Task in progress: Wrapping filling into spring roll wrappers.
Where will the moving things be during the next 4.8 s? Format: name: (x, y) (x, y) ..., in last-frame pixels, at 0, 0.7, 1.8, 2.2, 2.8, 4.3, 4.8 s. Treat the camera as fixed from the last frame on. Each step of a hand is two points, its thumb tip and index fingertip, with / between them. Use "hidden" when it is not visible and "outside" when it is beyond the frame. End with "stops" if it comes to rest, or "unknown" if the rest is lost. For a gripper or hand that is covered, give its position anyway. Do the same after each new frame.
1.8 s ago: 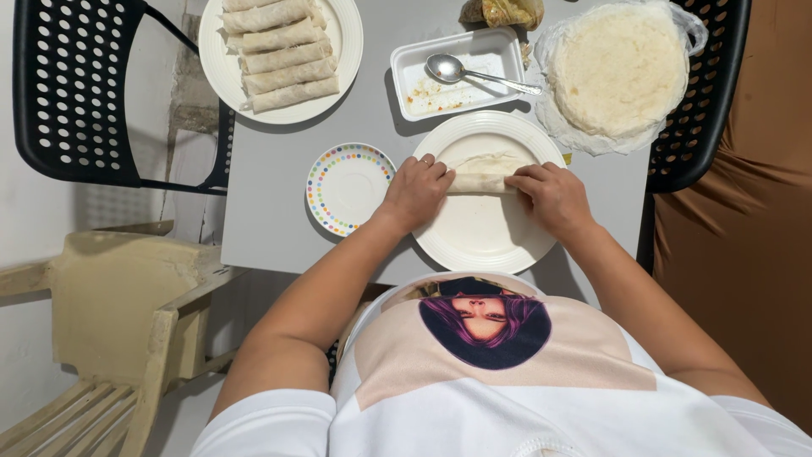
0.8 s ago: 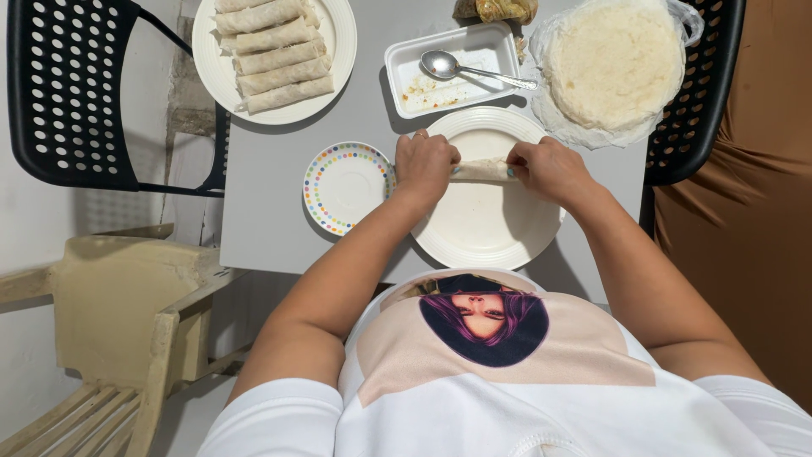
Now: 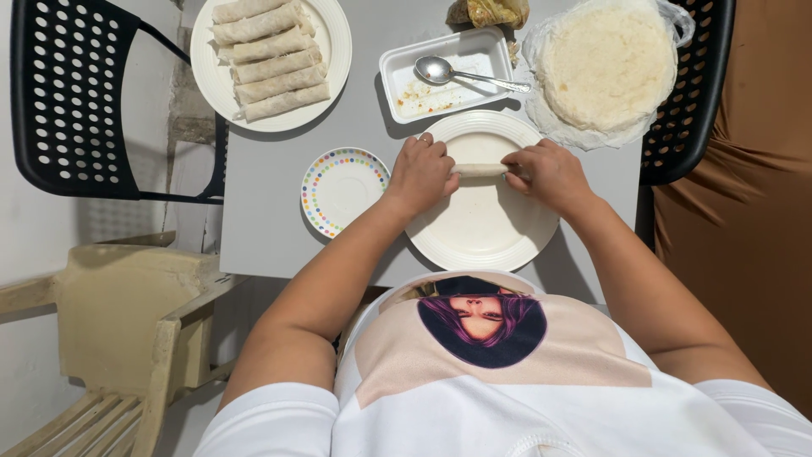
rolled spring roll: (481, 170) (468, 177) (327, 3) (331, 12) hidden (268, 4) (268, 4)
left hand: (454, 176)/(444, 172) (444, 164)/(446, 172) (324, 21)/(322, 36) (324, 30)/outside (344, 48)/(337, 14) (495, 152)/(503, 144) (490, 155)/(496, 147)
right hand: (511, 177)/(507, 163) (495, 179)/(493, 168) (365, 1)/(368, 1) (370, 29)/(366, 12) (336, 44)/(341, 7) (515, 128)/(511, 114) (546, 79)/(548, 76)

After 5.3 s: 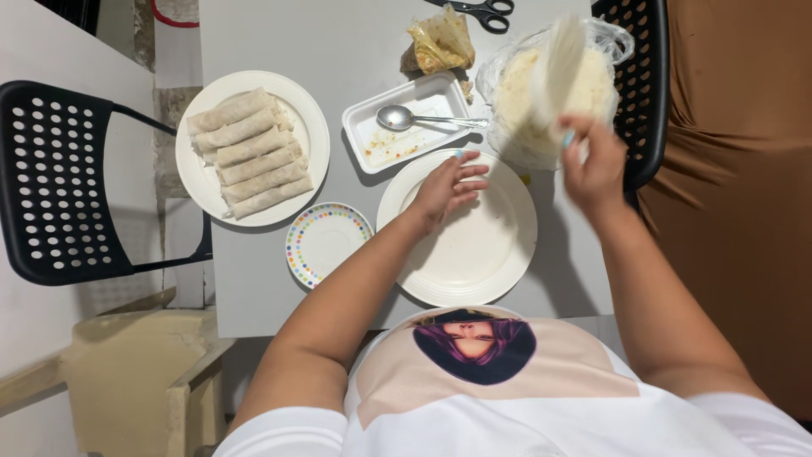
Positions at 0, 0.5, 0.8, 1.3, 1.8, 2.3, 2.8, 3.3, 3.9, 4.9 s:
thin round spring roll wrapper: (561, 70) (513, 187) (516, 188) (503, 185) (471, 197) (438, 201) (424, 194) (435, 204) stops
left hand: (463, 160)/(478, 157) (457, 192)/(475, 187) (444, 181)/(481, 191) (463, 200)/(465, 185) (435, 199)/(430, 176) (420, 218)/(420, 192) (449, 207)/(455, 204) (439, 199)/(442, 198) (446, 204)/(451, 204) (456, 211)/(452, 204)
right hand: (573, 137)/(568, 128) (473, 229)/(482, 213) (465, 222)/(481, 210) (490, 200)/(484, 201) (498, 199)/(491, 188) (485, 197)/(500, 173) (460, 219)/(460, 214) (468, 235)/(469, 228) (467, 214)/(470, 211) (474, 205)/(463, 203)

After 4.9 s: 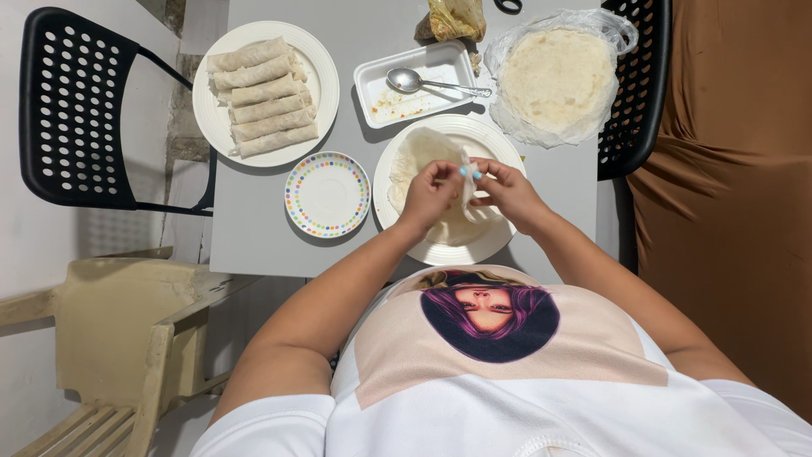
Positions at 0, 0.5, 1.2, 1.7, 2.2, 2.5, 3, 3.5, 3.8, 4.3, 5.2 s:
thin round spring roll wrapper: (439, 171) (448, 189) (448, 194) (450, 193) (475, 124) (466, 156) (470, 160) (467, 167) stops
left hand: (462, 177)/(458, 171) (439, 154)/(442, 161) (441, 165)/(446, 171) (437, 157)/(444, 162) (436, 164)/(457, 148) (437, 190)/(434, 192) (421, 168)/(411, 149) (418, 170)/(413, 148) (469, 168)/(471, 165) (479, 152)/(478, 146) (481, 161)/(481, 163)
right hand: (480, 173)/(469, 171) (473, 208)/(473, 200) (452, 172)/(460, 164) (468, 161)/(469, 164) (496, 157)/(495, 150) (496, 214)/(490, 211) (490, 209)/(485, 205) (517, 149)/(523, 146) (493, 160)/(496, 159) stops

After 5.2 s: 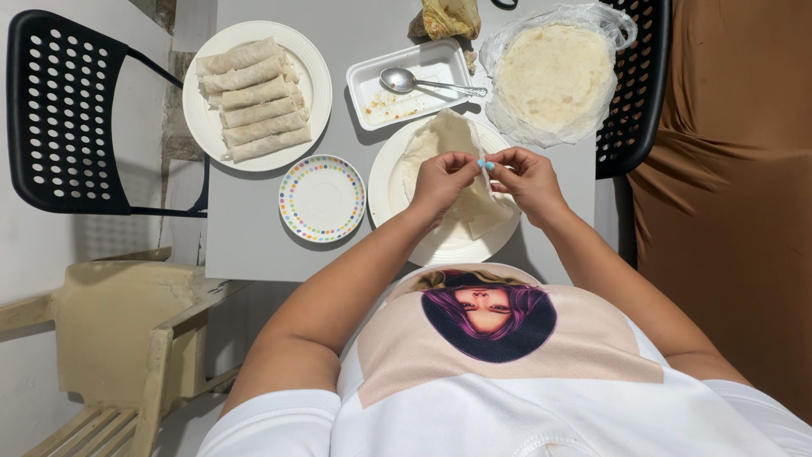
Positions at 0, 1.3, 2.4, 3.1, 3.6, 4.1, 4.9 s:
left hand: (480, 164)/(479, 166) (494, 193)/(494, 189) (454, 134)/(454, 134) (444, 126)/(448, 133) (454, 128)/(453, 130) (460, 132)/(457, 129) (449, 120)/(445, 118)
right hand: (489, 165)/(489, 163) (468, 156)/(477, 136) (504, 149)/(502, 144) (520, 144)/(513, 129) (487, 139)/(483, 122) (492, 149)/(482, 149) (499, 156)/(495, 153)

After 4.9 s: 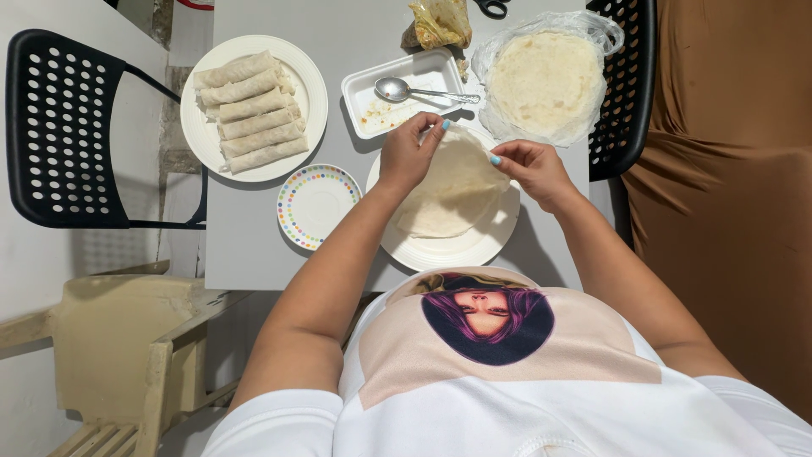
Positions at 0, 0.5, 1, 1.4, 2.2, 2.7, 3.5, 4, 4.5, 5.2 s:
left hand: (444, 125)/(440, 123) (454, 163)/(450, 165) (445, 145)/(451, 146) (449, 152)/(454, 155) (462, 165)/(464, 169) (461, 166)/(463, 167) (459, 170)/(457, 178) (465, 163)/(459, 148) (460, 148)/(453, 150) (448, 151)/(448, 147)
right hand: (494, 160)/(491, 156) (479, 164)/(475, 154) (471, 186)/(470, 164) (475, 190)/(473, 168) (470, 175)/(476, 165) (482, 157)/(481, 163) (495, 147)/(499, 143) (463, 166)/(479, 144) (483, 153)/(481, 144) (492, 152)/(484, 146)

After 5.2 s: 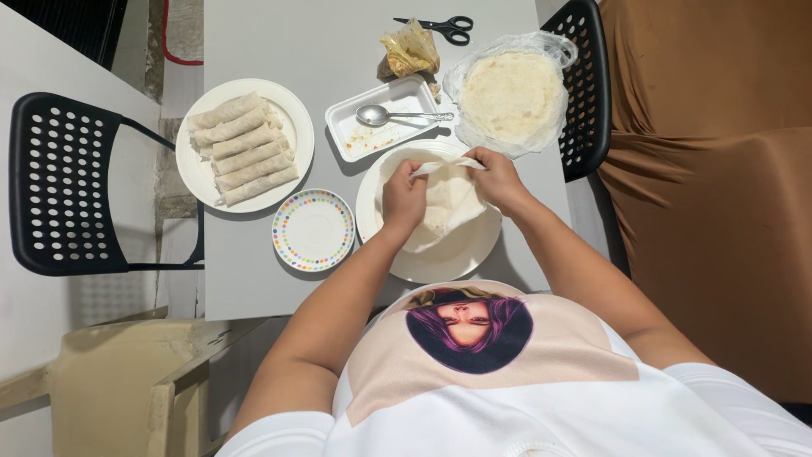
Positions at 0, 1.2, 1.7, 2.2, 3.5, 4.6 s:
thin round spring roll wrapper: (443, 203) (444, 213) (445, 213) (434, 201) (400, 215) (419, 199)
thin round spring roll wrapper: hidden hidden hidden (470, 193) (587, 97) (504, 115)
left hand: (425, 174)/(424, 170) (437, 180)/(436, 174) (429, 178)/(422, 174) (401, 172)/(408, 184) (369, 197)/(373, 196) (374, 196)/(382, 192)
right hand: (467, 171)/(459, 166) (443, 174)/(455, 147) (448, 165)/(450, 168) (480, 152)/(473, 152) (623, 81)/(610, 67) (463, 180)/(467, 172)

